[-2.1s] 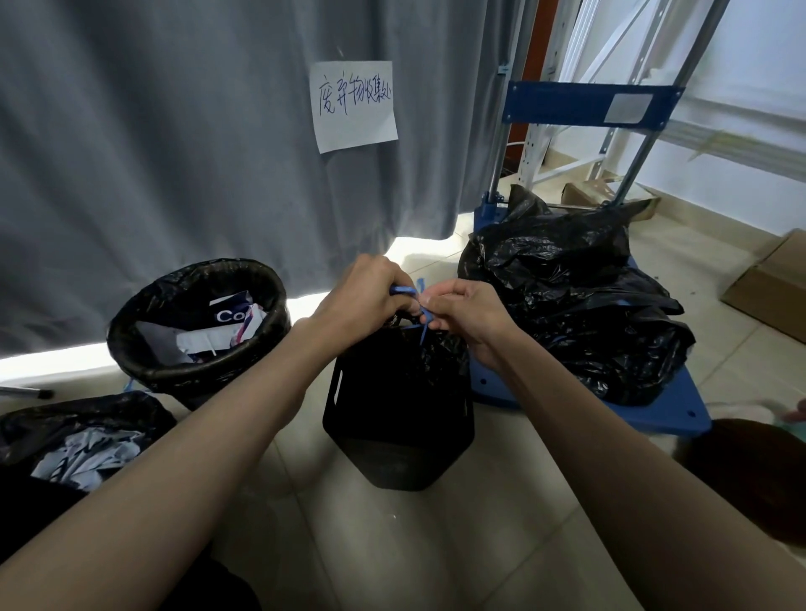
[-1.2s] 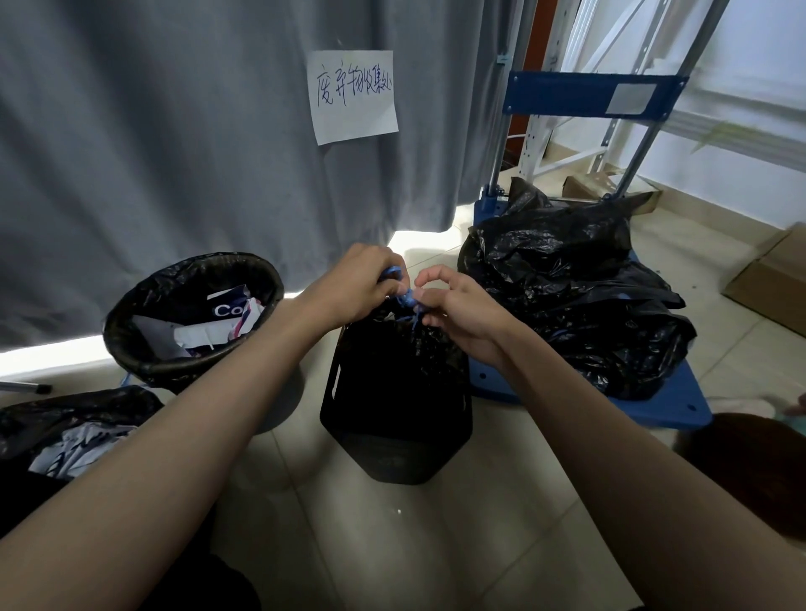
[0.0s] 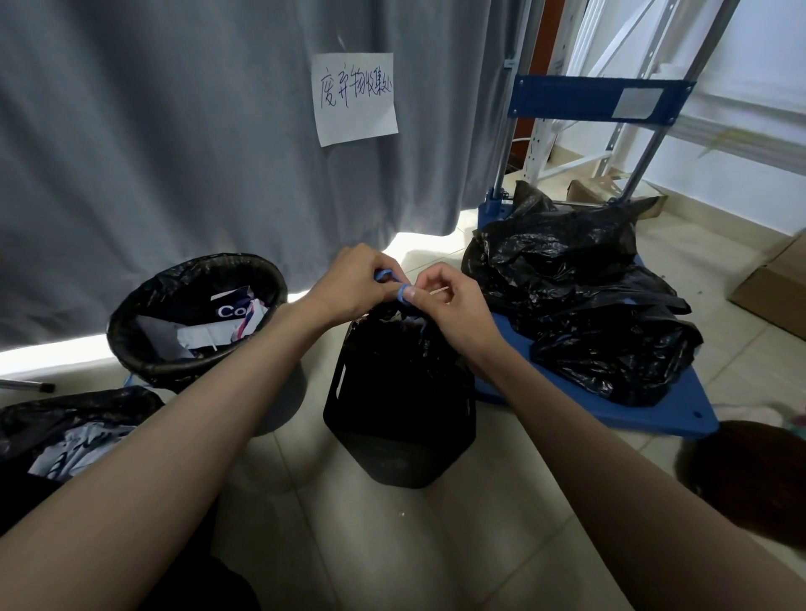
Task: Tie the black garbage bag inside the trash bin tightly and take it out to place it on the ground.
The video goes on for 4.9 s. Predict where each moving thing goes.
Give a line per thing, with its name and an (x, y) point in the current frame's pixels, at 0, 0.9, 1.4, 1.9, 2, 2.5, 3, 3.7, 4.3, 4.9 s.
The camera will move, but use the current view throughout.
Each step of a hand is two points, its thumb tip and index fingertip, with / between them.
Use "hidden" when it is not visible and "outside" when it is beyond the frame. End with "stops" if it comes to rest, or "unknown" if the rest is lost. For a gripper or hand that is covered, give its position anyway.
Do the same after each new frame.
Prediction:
left hand: (408, 292)/(408, 293) (398, 284)/(403, 281) (361, 285)/(372, 289) (371, 282)/(374, 284) (376, 274)/(370, 273) (385, 272)/(382, 269) (402, 269)/(397, 266) (387, 249)/(382, 245) (390, 272)/(385, 237) (374, 276)/(371, 276)
right hand: (406, 291)/(414, 292) (419, 291)/(415, 288) (411, 367)/(419, 364) (416, 366)/(414, 367) (420, 333)/(418, 338) (402, 277)/(400, 267) (399, 268)/(398, 265) (408, 285)/(402, 286) (389, 274)/(382, 288) (401, 263)/(393, 255)

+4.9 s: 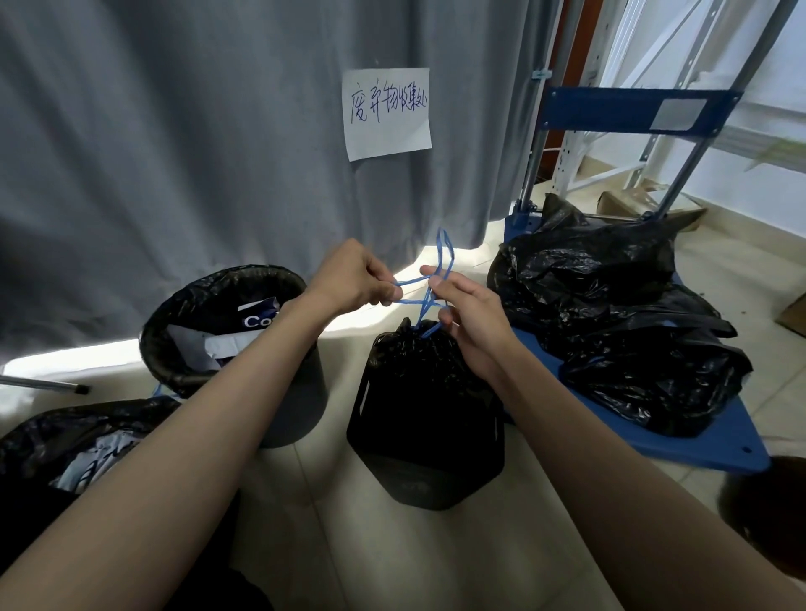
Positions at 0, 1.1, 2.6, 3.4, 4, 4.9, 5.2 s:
left hand: (401, 294)/(399, 294) (428, 325)/(418, 317) (439, 323)/(446, 316) (417, 321)/(422, 321) (401, 318)/(407, 331) (388, 295)/(395, 299) (403, 328)/(406, 310)
right hand: (430, 281)/(422, 273) (438, 290)/(425, 290) (451, 307)/(440, 309) (430, 300)/(449, 279) (407, 331)/(421, 328) (430, 363)/(446, 356) (432, 351)/(432, 336)

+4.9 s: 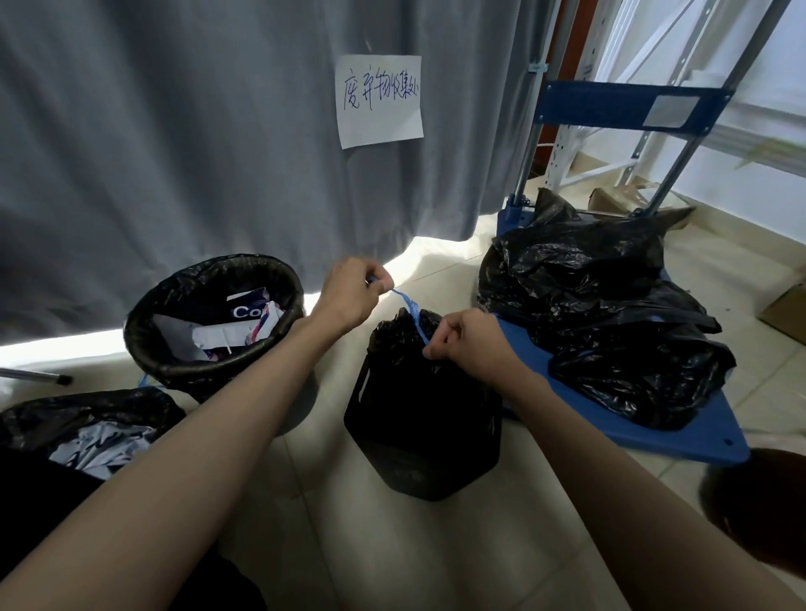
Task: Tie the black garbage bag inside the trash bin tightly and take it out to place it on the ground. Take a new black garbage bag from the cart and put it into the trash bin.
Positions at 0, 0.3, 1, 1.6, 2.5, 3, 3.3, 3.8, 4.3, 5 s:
filled black garbage bag with blue drawstring: (418, 363) (413, 364) (421, 328) (398, 387) (383, 246) (410, 183) (411, 210) (420, 261) (421, 274) (426, 284)
rectangular black trash bin: (423, 423) (423, 423) (423, 395) (393, 447) (390, 414) stops
left hand: (380, 287)/(387, 291) (395, 320)/(398, 301) (409, 282)/(404, 284) (370, 333)/(366, 336) (344, 100)/(358, 107) (393, 50)/(399, 63) (395, 137)/(401, 145) (395, 278)/(391, 281) (400, 292)/(393, 270) (386, 311)/(383, 312)
right hand: (422, 355)/(438, 348) (424, 343)/(424, 328) (432, 311)/(448, 271) (481, 425)/(477, 412) (499, 271)/(501, 252) (448, 108)/(485, 62) (439, 167)/(447, 145) (427, 289)/(427, 271) (428, 301)/(424, 302) (442, 365)/(452, 372)

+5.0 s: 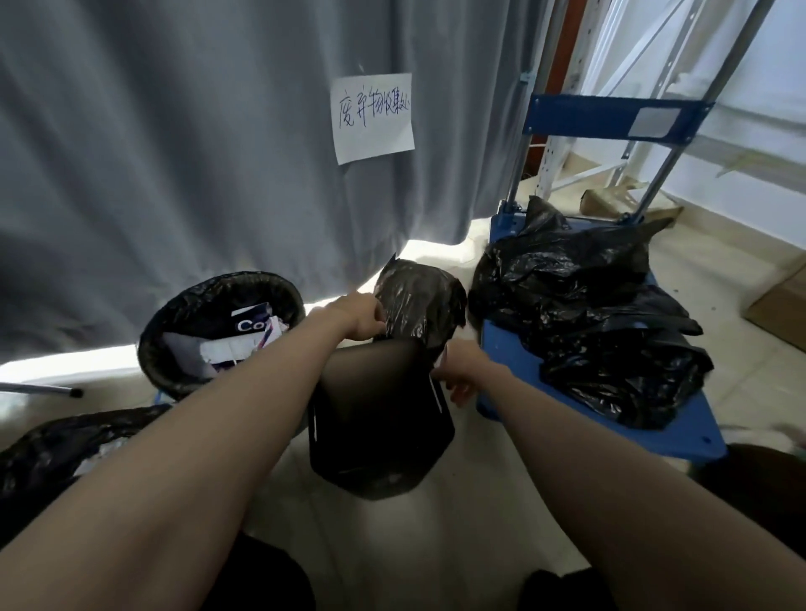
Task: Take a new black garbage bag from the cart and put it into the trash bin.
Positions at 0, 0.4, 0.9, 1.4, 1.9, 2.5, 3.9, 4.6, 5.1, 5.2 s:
empty black garbage bag: (630, 372) (630, 372) (629, 369) (602, 379) (577, 350) (475, 321) (412, 398) (413, 412) (403, 431) (410, 430)
left hand: (383, 326)/(381, 326) (450, 337)/(451, 337) (540, 356)/(537, 356) (574, 391)/(572, 387) (594, 260)/(613, 253) (454, 234)/(443, 176) (412, 344)/(411, 319) (377, 416)/(373, 395) (377, 396)/(371, 379) (374, 391)/(367, 377)
right hand: (437, 376)/(447, 383) (465, 400)/(475, 399) (579, 374)/(588, 376) (593, 390)/(600, 398) (640, 322)/(653, 313) (525, 258)/(513, 271) (490, 296)/(470, 305) (465, 385)/(475, 380) (417, 422)/(420, 419) (434, 373)/(442, 385)

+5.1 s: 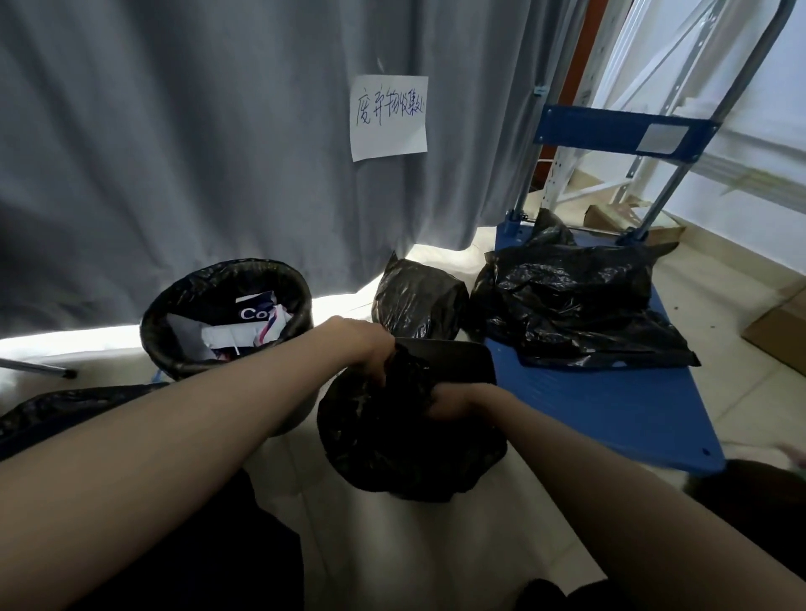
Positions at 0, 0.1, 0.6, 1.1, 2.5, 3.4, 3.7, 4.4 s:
empty black garbage bag: (403, 426) (411, 426) (425, 409) (426, 397) (418, 398) (428, 387) (427, 391) (429, 401)
left hand: (381, 385)/(375, 369) (378, 381)/(371, 367) (380, 360)/(386, 328) (379, 335)/(387, 332) (404, 380)/(390, 377) (382, 407)/(378, 410) (390, 424)/(387, 422) (384, 439)/(389, 439)
right hand: (420, 415)/(421, 413) (439, 367)/(446, 380) (518, 347)/(502, 352) (522, 359)/(512, 338) (468, 370)/(469, 380) (454, 424)/(457, 409) (461, 427)/(447, 406) (483, 468)/(484, 465)

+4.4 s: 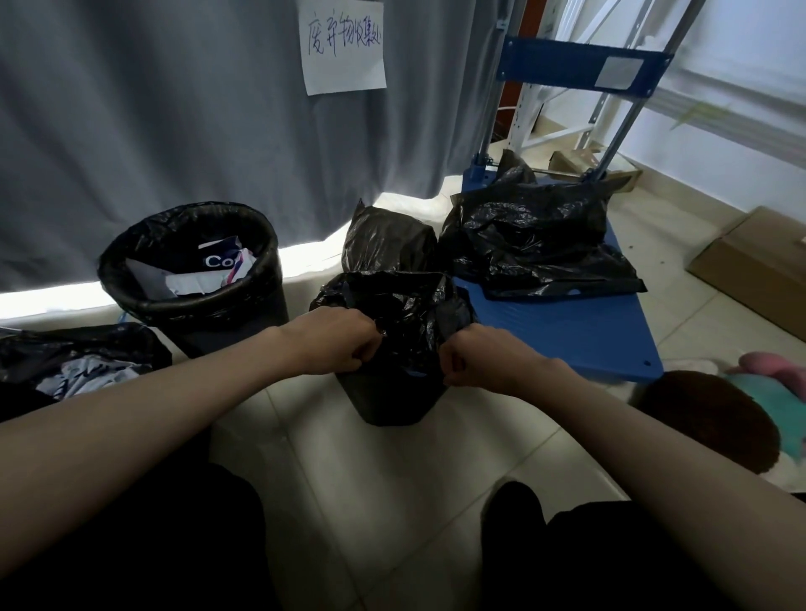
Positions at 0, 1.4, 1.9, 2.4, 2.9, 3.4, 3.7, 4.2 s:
left hand: (355, 358)/(360, 357) (360, 355)/(343, 321) (393, 358)/(370, 352) (372, 359)/(369, 329) (371, 291)/(376, 256) (330, 284)/(334, 281) (352, 326)/(346, 324) (359, 338)/(366, 334)
right hand: (448, 377)/(449, 374) (440, 341)/(445, 302) (404, 357)/(420, 359) (422, 348)/(424, 330) (430, 299)/(428, 273) (444, 317)/(449, 275) (439, 327)/(455, 280) (446, 334)/(464, 300)

